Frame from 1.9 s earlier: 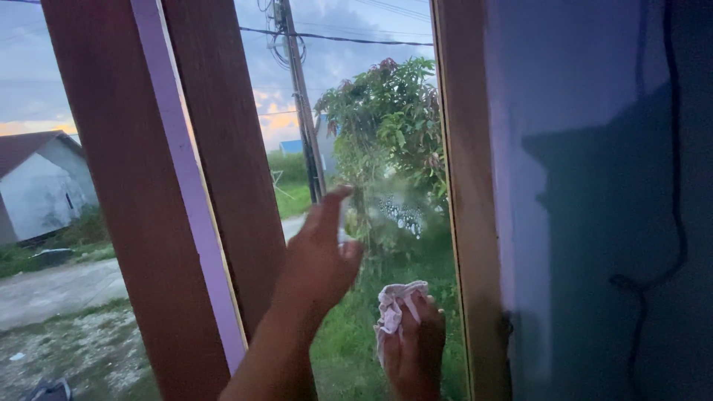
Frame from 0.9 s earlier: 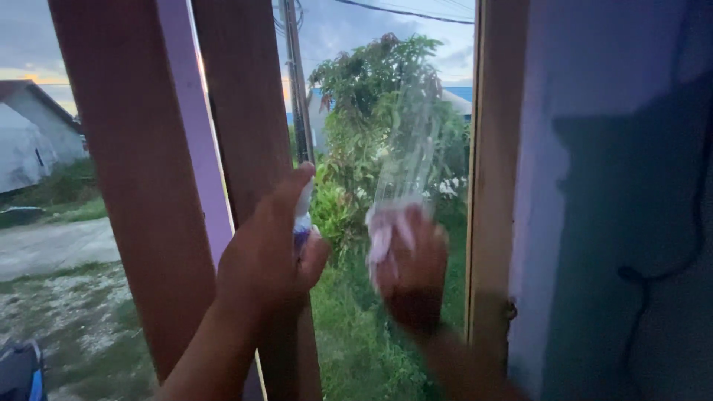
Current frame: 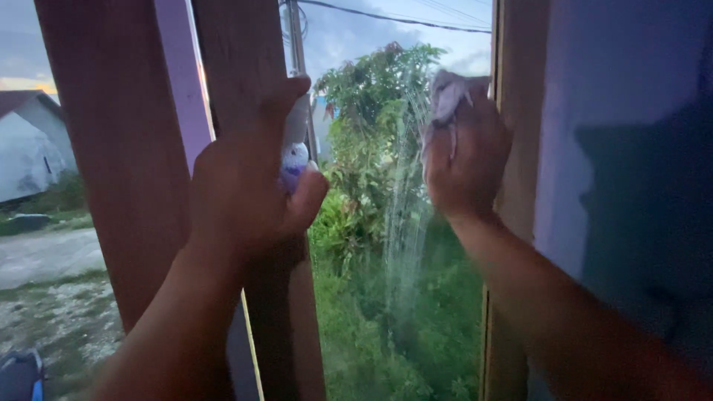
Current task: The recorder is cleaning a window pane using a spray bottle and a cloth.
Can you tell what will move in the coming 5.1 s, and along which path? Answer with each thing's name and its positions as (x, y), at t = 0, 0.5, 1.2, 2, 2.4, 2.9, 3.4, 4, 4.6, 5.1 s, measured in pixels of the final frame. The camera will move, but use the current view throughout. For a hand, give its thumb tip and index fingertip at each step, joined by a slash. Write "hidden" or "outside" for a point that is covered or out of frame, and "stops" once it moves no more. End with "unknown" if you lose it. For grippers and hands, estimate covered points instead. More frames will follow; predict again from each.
small clear spray bottle with purple label: (295, 147) (286, 141) (296, 147) (296, 147) (288, 146) (291, 147) (294, 150) (291, 149) (285, 147) (274, 138)
light pink cloth: (451, 106) (451, 296) (463, 110) (446, 65) (414, 172) (403, 217) (384, 95) (366, 267) (348, 157) (346, 130)
left hand: (317, 171)/(298, 83) (306, 163)/(287, 75) (318, 176)/(301, 83) (314, 171)/(299, 78) (311, 171)/(292, 73) (311, 170)/(290, 76) (313, 175)/(296, 76) (313, 172)/(298, 74) (305, 170)/(279, 72) (296, 158)/(262, 60)
right hand: (433, 126)/(443, 101) (439, 301)/(454, 274) (452, 132)/(462, 100) (430, 87)/(462, 52) (407, 185)/(402, 152) (390, 242)/(404, 203) (375, 123)/(380, 85) (361, 282)/(365, 251) (329, 189)/(334, 151) (338, 133)/(345, 109)

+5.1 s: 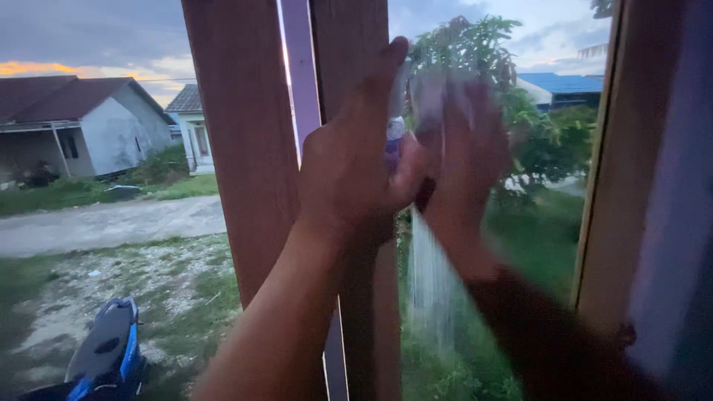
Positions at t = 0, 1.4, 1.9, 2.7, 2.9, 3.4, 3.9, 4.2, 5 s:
small clear spray bottle with purple label: (396, 120) (403, 126) (394, 127) (406, 138) (409, 159) (413, 170) (404, 171) (403, 174) (411, 171)
light pink cloth: (443, 114) (440, 13) (443, 301) (477, 157) (468, 254) (520, 35) (512, 235) (527, 217) (532, 273)
left hand: (413, 140)/(395, 45) (418, 140)/(407, 43) (414, 152)/(401, 57) (428, 156)/(415, 66) (429, 177)/(417, 93) (430, 186)/(418, 109) (419, 188)/(410, 118) (417, 187)/(399, 121) (423, 181)/(408, 114)
right hand: (436, 116)/(444, 93) (420, 57)/(440, 2) (429, 359)/(432, 318) (464, 186)/(472, 143) (454, 279)/(468, 242) (499, 83)/(514, 36) (492, 253)/(505, 226) (505, 237)/(524, 201) (512, 284)/(521, 259)

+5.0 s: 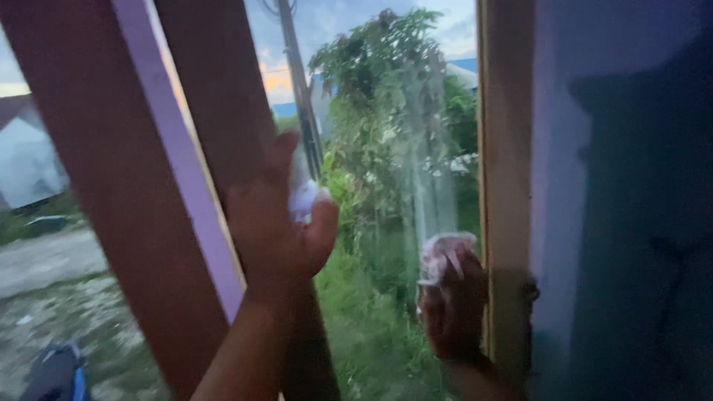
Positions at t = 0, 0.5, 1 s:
light pink cloth: (446, 263) (431, 90) (448, 243)
right hand: (429, 275)/(436, 251) (417, 112)/(427, 87) (438, 262)/(452, 235)

